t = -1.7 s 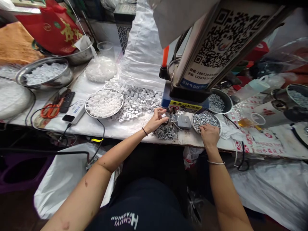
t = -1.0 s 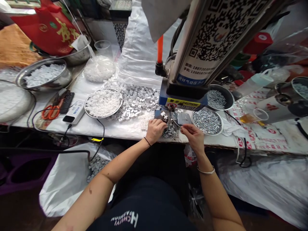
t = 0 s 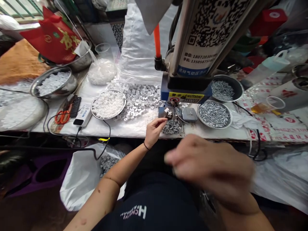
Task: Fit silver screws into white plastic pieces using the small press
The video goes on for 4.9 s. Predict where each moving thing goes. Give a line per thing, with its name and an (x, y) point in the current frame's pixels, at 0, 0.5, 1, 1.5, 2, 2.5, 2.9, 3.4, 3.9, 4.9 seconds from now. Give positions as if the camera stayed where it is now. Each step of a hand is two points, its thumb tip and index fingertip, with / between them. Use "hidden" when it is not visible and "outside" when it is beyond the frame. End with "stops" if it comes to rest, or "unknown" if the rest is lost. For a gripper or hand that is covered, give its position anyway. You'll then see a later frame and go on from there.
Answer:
white plastic piece: hidden hidden hidden (148, 111) (168, 124) (172, 117) (170, 111) stops
silver screw: (177, 141) (172, 122) (170, 125) (174, 126) (168, 123) hidden hidden hidden hidden hidden
left hand: (166, 122)/(167, 119) (170, 124)/(169, 120) (162, 118)/(164, 117) (150, 112)/(150, 111) (167, 121)/(167, 122) (166, 115)/(167, 117) (168, 109)/(171, 107) (168, 109)/(171, 107) (172, 113)/(172, 111) (168, 109)/(168, 108)

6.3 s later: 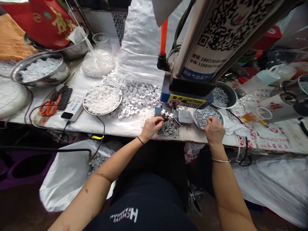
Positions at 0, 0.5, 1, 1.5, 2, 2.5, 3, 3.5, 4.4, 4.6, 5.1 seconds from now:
white plastic piece: hidden hidden hidden hidden (165, 128) (164, 129) (170, 120) (168, 112) (168, 114) (169, 113) (172, 113)
silver screw: (207, 120) (168, 127) (165, 126) (170, 128) (168, 126) hidden hidden hidden hidden hidden hidden
left hand: (162, 122)/(164, 121) (166, 125)/(166, 123) (165, 126)/(167, 122) (144, 103)/(143, 101) (164, 127)/(166, 125) (165, 128)/(167, 125) (162, 117)/(162, 113) (165, 111)/(168, 109) (170, 116)/(170, 113) (170, 118)/(171, 113) (175, 113)/(170, 116)
right hand: (205, 121)/(205, 120) (169, 128)/(168, 126) (167, 127)/(166, 126) (171, 130)/(172, 127) (170, 127)/(168, 125) (167, 131)/(163, 129) (172, 123)/(171, 121) (170, 112)/(168, 112) (186, 128)/(181, 119) (177, 123)/(176, 117) (174, 117)/(174, 119)

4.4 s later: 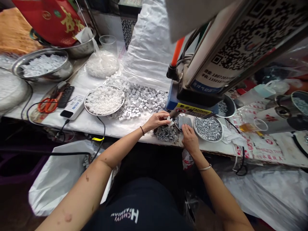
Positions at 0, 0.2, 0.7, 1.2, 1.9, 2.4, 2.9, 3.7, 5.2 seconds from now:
white plastic piece: hidden hidden hidden hidden hidden hidden hidden (163, 131) (170, 117)
silver screw: hidden hidden hidden hidden (199, 128) (169, 133) (167, 133) (169, 130) hidden
left hand: (171, 122)/(172, 119) (171, 124)/(173, 119) (176, 119)/(171, 122) (166, 133)/(165, 133) (164, 133)/(162, 134) (165, 132)/(163, 128) (157, 124)/(159, 124) (162, 129)/(162, 129) (171, 125)/(170, 114)
right hand: (186, 135)/(182, 125) (178, 129)/(177, 123) (176, 124)/(175, 125) (201, 128)/(201, 129) (199, 129)/(199, 127) (170, 134)/(169, 133) (169, 135)/(167, 133) (171, 133)/(169, 131) (172, 119)/(169, 119)

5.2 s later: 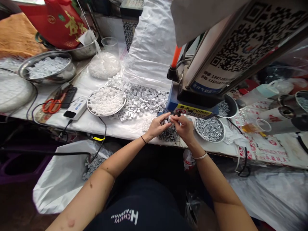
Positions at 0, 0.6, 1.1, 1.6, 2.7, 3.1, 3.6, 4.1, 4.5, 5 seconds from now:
silver screw: hidden hidden hidden hidden hidden hidden hidden hidden (201, 131) (186, 128)
left hand: (172, 125)/(171, 115) (172, 122)/(173, 117) (167, 117)/(169, 114) (173, 114)/(173, 115) (168, 113)/(170, 112) (170, 114)/(170, 115) (171, 122)/(173, 117) (166, 130)/(163, 130) (162, 128)/(163, 129) (169, 132)/(167, 135)
right hand: (172, 119)/(170, 119) (183, 125)/(177, 117) (179, 131)/(175, 126) (169, 124)/(168, 118) (171, 117)/(172, 116) (172, 120)/(174, 121) (169, 127)/(171, 126) (201, 129)/(202, 131) (202, 132)/(201, 133) (188, 130)/(186, 129)

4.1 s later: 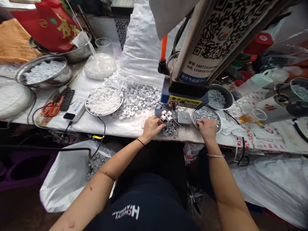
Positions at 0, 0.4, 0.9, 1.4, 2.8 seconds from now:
silver screw: hidden (199, 123) (183, 121) (167, 126) (164, 126)
left hand: (165, 125)/(161, 125) (160, 123)/(161, 124) (166, 125)/(165, 129) (168, 126)/(168, 129) (161, 127)/(162, 124)
right hand: (199, 122)/(200, 123) (199, 124)/(199, 125) (185, 123)/(183, 122) (169, 129)/(165, 124) (165, 128)/(163, 126)

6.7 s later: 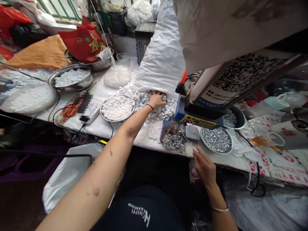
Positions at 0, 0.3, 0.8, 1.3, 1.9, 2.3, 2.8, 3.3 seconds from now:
left hand: (166, 101)/(166, 94) (161, 106)/(161, 101) (163, 98)/(163, 93) unknown
right hand: (194, 155)/(192, 150) (194, 156)/(192, 151) (209, 149)/(208, 144) (212, 150)/(211, 145) (212, 140)/(213, 138) (210, 138)/(212, 139) (212, 138)/(213, 140) (214, 138)/(214, 140)

